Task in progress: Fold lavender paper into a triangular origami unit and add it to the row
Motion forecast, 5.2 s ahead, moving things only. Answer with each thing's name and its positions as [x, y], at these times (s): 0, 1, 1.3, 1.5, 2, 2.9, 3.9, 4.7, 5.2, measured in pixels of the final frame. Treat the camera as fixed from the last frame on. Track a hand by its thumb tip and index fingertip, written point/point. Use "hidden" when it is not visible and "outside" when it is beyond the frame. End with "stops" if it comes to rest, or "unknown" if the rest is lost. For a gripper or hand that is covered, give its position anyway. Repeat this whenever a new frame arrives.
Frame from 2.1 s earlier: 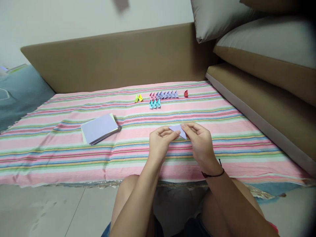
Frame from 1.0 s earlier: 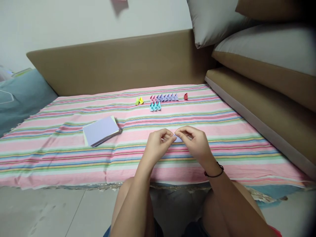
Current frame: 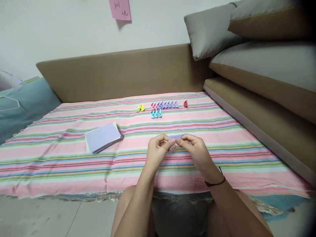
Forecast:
folded lavender origami paper: [175, 140] [175, 141] [175, 142] [174, 142] [176, 139] [176, 138] [177, 144] [173, 144] [175, 146]
left hand: [179, 140]/[170, 146] [177, 141]/[170, 147] [177, 142]/[170, 148] [178, 141]/[171, 147] [179, 140]/[170, 146] [178, 140]/[170, 145] [177, 140]/[175, 150] [175, 146]/[173, 145] [174, 149]/[172, 148]
right hand: [177, 140]/[180, 144] [185, 135]/[180, 134] [183, 137]/[181, 136] [184, 135]/[180, 137] [178, 139]/[181, 144] [185, 133]/[182, 135] [179, 137]/[179, 142] [174, 143]/[173, 141] [172, 148]/[174, 147]

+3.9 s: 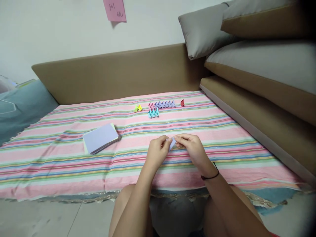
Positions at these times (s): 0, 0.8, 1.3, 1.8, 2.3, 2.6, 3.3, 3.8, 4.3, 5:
folded lavender origami paper: [172, 143] [169, 143] [170, 145] [165, 147] [163, 145] [165, 147] [166, 148] [166, 146] [167, 147] [168, 151]
left hand: [172, 139]/[171, 148] [171, 145]/[169, 144] [169, 148]/[167, 146] [166, 147]/[164, 147] [166, 144]/[161, 147] [166, 146]/[162, 148] [164, 143]/[164, 145] [165, 142]/[162, 144] [165, 142]/[164, 144] [164, 146]/[167, 147]
right hand: [174, 136]/[175, 141] [170, 142]/[169, 140] [168, 147]/[170, 145] [164, 146]/[165, 149] [164, 148]/[165, 148] [167, 152]/[167, 149] [169, 146]/[169, 147] [170, 144]/[170, 146] [171, 145]/[171, 146] [173, 149]/[173, 150]

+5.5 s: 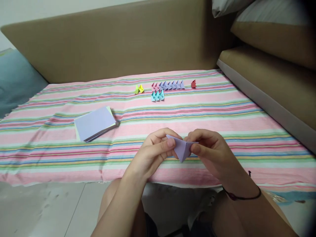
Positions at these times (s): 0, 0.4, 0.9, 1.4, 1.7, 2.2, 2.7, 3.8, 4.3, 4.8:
folded lavender origami paper: [181, 147] [182, 136] [181, 134] [177, 134] [180, 139] [180, 133] [184, 131] [171, 129] [172, 131] [171, 133]
left hand: [176, 140]/[178, 141] [180, 139]/[176, 135] [179, 134]/[173, 126] [173, 131]/[176, 124] [177, 134]/[180, 133] [179, 135]/[181, 127] [179, 137]/[189, 130] [175, 131]/[171, 126] [173, 129]/[171, 129] [170, 128]/[167, 136]
right hand: [190, 148]/[189, 147] [187, 139]/[188, 137] [187, 134]/[184, 135] [184, 133]/[177, 132] [179, 140]/[177, 133] [181, 135]/[181, 130] [185, 134]/[184, 127] [185, 128]/[179, 127] [177, 137]/[178, 134] [177, 137]/[175, 140]

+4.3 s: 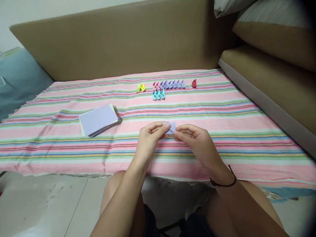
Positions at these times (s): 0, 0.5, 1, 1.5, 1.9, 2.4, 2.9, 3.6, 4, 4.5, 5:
folded lavender origami paper: [170, 128] [169, 129] [168, 131] [173, 126] [177, 133] [177, 130] [176, 130] [177, 133] [177, 137] [177, 133] [179, 132]
left hand: [170, 126]/[169, 126] [169, 124]/[166, 132] [175, 130]/[171, 132] [173, 127]/[170, 125] [175, 134]/[175, 133] [176, 130]/[174, 128] [178, 131]/[176, 129] [180, 135]/[179, 134] [180, 137]/[176, 134] [177, 130]/[176, 130] [176, 129]/[177, 129]
right hand: [174, 133]/[176, 131] [174, 133]/[172, 136] [174, 134]/[173, 140] [176, 130]/[176, 135] [178, 130]/[177, 131] [179, 129]/[178, 128] [179, 131]/[179, 131] [182, 132]/[179, 134] [180, 134]/[180, 135] [181, 130]/[180, 131] [184, 129]/[183, 128]

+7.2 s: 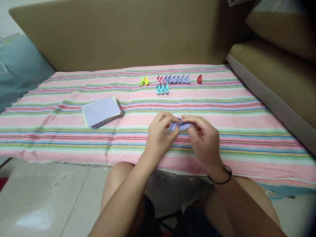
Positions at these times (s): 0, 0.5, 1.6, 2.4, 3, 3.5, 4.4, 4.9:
folded lavender origami paper: [180, 125] [184, 124] [185, 127] [188, 135] [189, 121] [186, 122] [190, 122] [195, 127]
left hand: [177, 126]/[182, 123] [182, 127]/[185, 119] [184, 123]/[186, 122] [182, 138]/[186, 139] [188, 126]/[187, 125] [190, 130]/[188, 127] [192, 134]/[189, 126] [186, 136]/[197, 140]
right hand: [190, 127]/[181, 121] [197, 125]/[188, 120] [186, 126]/[186, 126] [186, 128]/[185, 137] [191, 129]/[190, 121] [192, 124]/[191, 118] [193, 130]/[197, 124] [201, 132]/[205, 134]

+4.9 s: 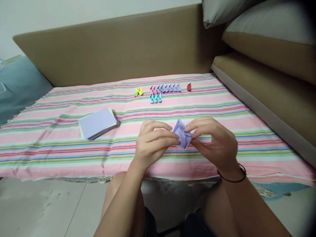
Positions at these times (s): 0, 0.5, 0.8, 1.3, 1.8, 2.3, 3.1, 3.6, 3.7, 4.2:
folded lavender origami paper: [182, 134] [182, 135] [183, 139] [179, 130] [177, 126] [179, 131] [177, 133] [176, 129] [176, 129] [177, 131]
left hand: [175, 142]/[184, 145] [176, 142]/[182, 144] [175, 143]/[183, 148] [179, 136]/[176, 133] [177, 132]/[174, 128] [180, 140]/[179, 133] [175, 138]/[171, 138] [168, 134]/[171, 134] [168, 134]/[171, 134] [173, 133]/[170, 130]
right hand: [188, 137]/[190, 139] [191, 137]/[185, 138] [194, 145]/[187, 148] [181, 138]/[180, 136] [180, 128]/[178, 128] [182, 125]/[178, 131] [183, 138]/[184, 135] [186, 131]/[180, 134] [186, 132]/[181, 133] [181, 135]/[184, 132]

